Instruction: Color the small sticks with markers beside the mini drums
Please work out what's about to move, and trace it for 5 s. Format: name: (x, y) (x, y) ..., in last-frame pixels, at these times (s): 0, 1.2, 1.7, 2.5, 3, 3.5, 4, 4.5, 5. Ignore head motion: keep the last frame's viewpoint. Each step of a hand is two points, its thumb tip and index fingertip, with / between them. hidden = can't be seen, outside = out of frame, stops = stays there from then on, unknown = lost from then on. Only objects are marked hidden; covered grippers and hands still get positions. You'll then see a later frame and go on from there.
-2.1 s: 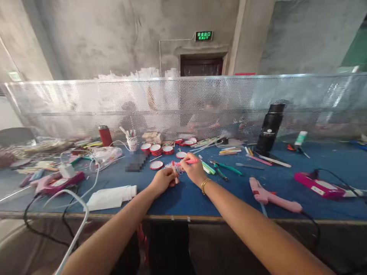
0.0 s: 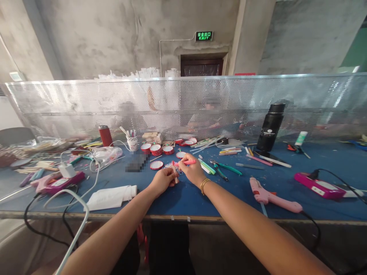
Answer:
right hand: (181, 162)/(183, 166) (182, 161)/(184, 165) (181, 162)/(183, 165) (181, 162)/(183, 165) (182, 159)/(184, 162) (182, 156)/(180, 158) (187, 153)/(180, 154) (185, 156)/(184, 158) (182, 159)/(184, 163)

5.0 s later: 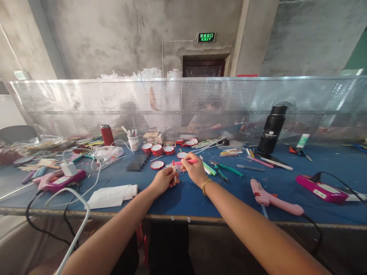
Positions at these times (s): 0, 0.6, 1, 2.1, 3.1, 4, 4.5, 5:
wooden craft stick with red tip: (175, 172) (174, 173) (176, 171) (173, 157) (179, 166) (177, 167) (178, 166) (177, 163)
pink marker: (188, 162) (187, 162) (192, 159) (182, 149) (186, 156) (187, 156) (185, 154) (189, 152)
left hand: (180, 172)/(178, 177) (179, 171)/(178, 176) (180, 170)/(178, 175) (177, 156)/(175, 163) (182, 166)/(181, 170) (184, 166)/(182, 172) (181, 165)/(183, 172) (180, 162)/(180, 169)
right hand: (183, 159)/(185, 164) (183, 160)/(185, 163) (187, 156)/(189, 160) (179, 146)/(179, 147) (183, 152)/(182, 153) (181, 152)/(182, 154) (179, 151)/(180, 153) (184, 149)/(186, 154)

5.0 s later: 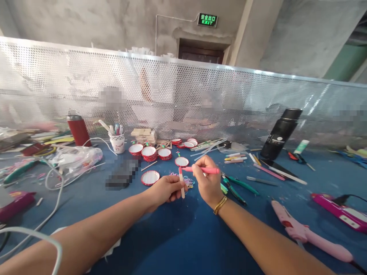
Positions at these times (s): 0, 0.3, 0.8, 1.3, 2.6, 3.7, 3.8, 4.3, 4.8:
pink marker: (202, 170) (201, 169) (198, 168) (198, 171) stops
right hand: (195, 165)/(197, 172) (194, 163)/(196, 170) (190, 166)/(189, 166) (191, 167)/(193, 173) stops

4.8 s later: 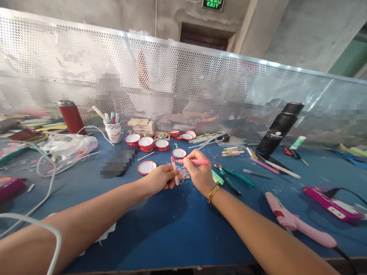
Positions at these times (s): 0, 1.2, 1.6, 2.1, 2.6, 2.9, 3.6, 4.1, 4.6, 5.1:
pink marker: (193, 161) (191, 162) (191, 162) (193, 161) (193, 162) (193, 162) (191, 162) (191, 162) (198, 157) (199, 138)
right hand: (185, 158)/(187, 164) (185, 159)/(186, 164) (185, 159)/(186, 164) (186, 158)/(188, 163) (186, 157)/(187, 163) (185, 158)/(187, 163) (184, 158)/(186, 163) (184, 158)/(186, 163) (189, 152)/(189, 156) (202, 140)/(202, 134)

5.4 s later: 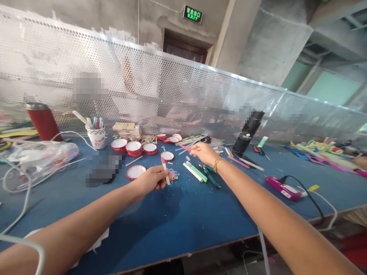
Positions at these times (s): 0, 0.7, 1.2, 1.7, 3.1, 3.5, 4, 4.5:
pink marker: (188, 150) (191, 160) (187, 157) hidden hidden (195, 164) stops
mint green marker: (198, 171) (198, 171) (198, 171) (198, 171) (176, 152) (181, 169) stops
left hand: (173, 169)/(170, 179) (174, 171)/(170, 181) (174, 171)/(171, 181) (174, 172)/(171, 182) (173, 177)/(171, 184) (171, 174)/(170, 182) (174, 176)/(171, 186) (172, 173)/(169, 183)
right hand: (192, 152)/(191, 152) (196, 160)/(198, 163) (189, 157)/(189, 154) (190, 157)/(189, 155) (176, 154)/(173, 147) (181, 163)/(177, 164) (175, 168)/(172, 165) (176, 166)/(176, 167)

